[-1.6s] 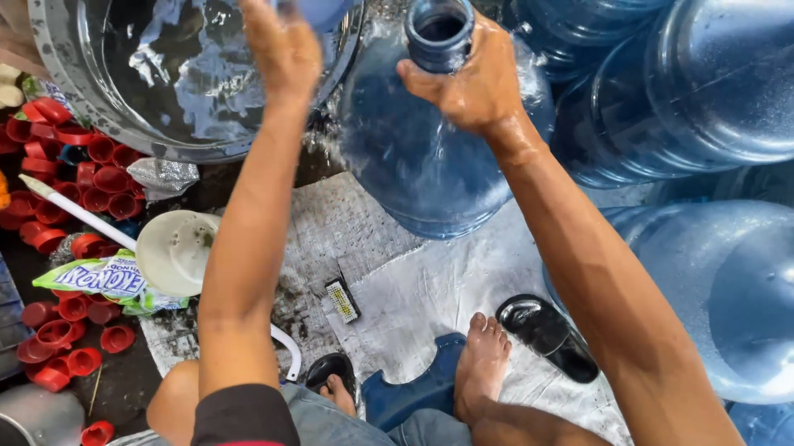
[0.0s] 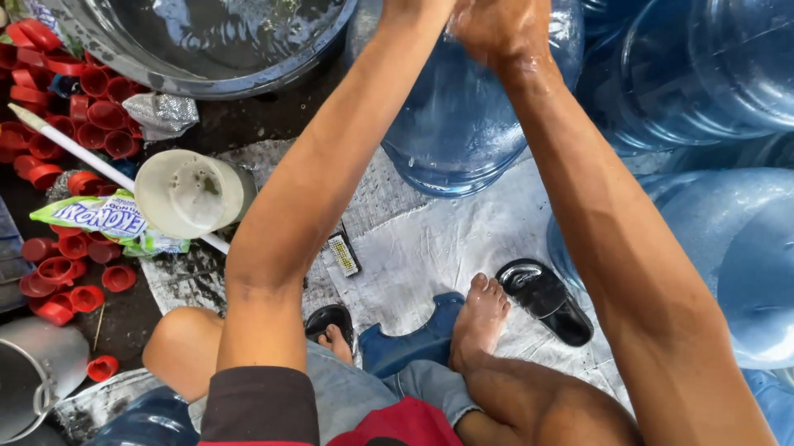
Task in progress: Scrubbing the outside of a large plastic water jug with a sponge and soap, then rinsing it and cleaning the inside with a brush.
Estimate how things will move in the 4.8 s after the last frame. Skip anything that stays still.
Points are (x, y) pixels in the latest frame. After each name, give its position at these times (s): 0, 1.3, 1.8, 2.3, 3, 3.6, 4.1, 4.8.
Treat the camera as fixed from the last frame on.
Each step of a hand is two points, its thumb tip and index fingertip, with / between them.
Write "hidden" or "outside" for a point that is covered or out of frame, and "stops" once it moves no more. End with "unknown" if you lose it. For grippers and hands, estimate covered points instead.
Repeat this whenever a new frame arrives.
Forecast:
long white brush with blue bristles: (122, 180) (190, 244) (152, 235) (30, 268) (10, 183) (11, 261) (193, 364) (168, 343)
large blue water jug: hidden hidden hidden hidden (489, 151) (485, 154) (465, 139) (457, 139)

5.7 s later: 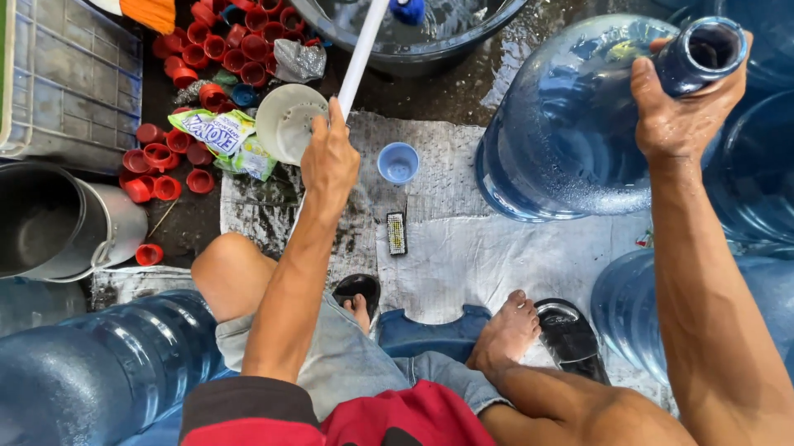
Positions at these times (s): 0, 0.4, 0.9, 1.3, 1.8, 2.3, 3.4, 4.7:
long white brush with blue bristles: (333, 126) (350, 89) (377, 81) (279, 226) (276, 244) (281, 244) (275, 263) (282, 273)
left hand: (341, 132)/(330, 99) (350, 110)/(343, 85) (378, 97)/(363, 71) (294, 159)/(270, 122) (283, 214)/(265, 186) (284, 221)/(269, 194) stops
right hand: (636, 59)/(687, 42) (639, 59)/(688, 43) (642, 58)/(692, 41) (637, 59)/(695, 40) (644, 63)/(660, 56) (642, 64)/(657, 58) (642, 61)/(664, 53) (647, 58)/(660, 52)

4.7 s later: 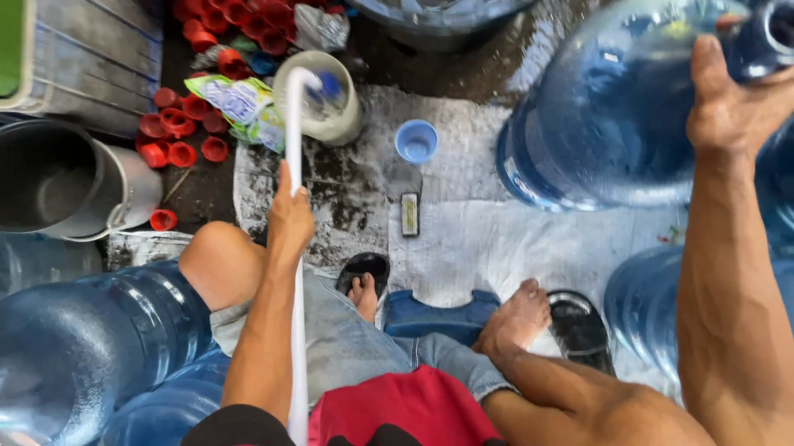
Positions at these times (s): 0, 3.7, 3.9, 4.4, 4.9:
long white brush with blue bristles: (298, 248) (433, 161) (500, 182) (490, 42) (480, 41)
large blue water jug: (614, 109) (629, 118) stops
left hand: (305, 192)/(286, 165) (394, 279)/(383, 197) (458, 263)/(467, 176) (431, 104)/(348, 99) (476, 76)/(389, 73)
right hand: (706, 41)/(722, 35) outside outside unknown

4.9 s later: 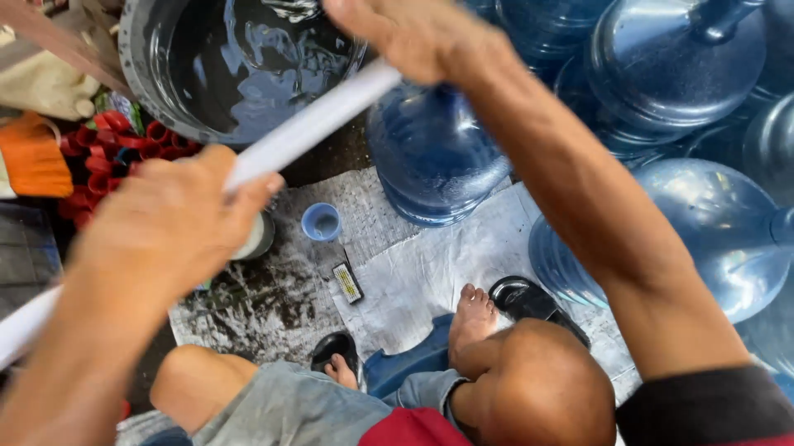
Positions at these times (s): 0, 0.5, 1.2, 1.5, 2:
long white brush with blue bristles: (267, 156) (321, 80) (439, 103) (454, 94) (461, 77)
left hand: (275, 179)/(218, 202) (283, 108)/(286, 95) (342, 154)/(336, 143) (419, 140)/(396, 100) (494, 97)/(472, 85)
right hand: (331, 0)/outside (385, 107)/(405, 87) (453, 19)/(457, 42) (455, 37)/(462, 47) outside/(464, 28)

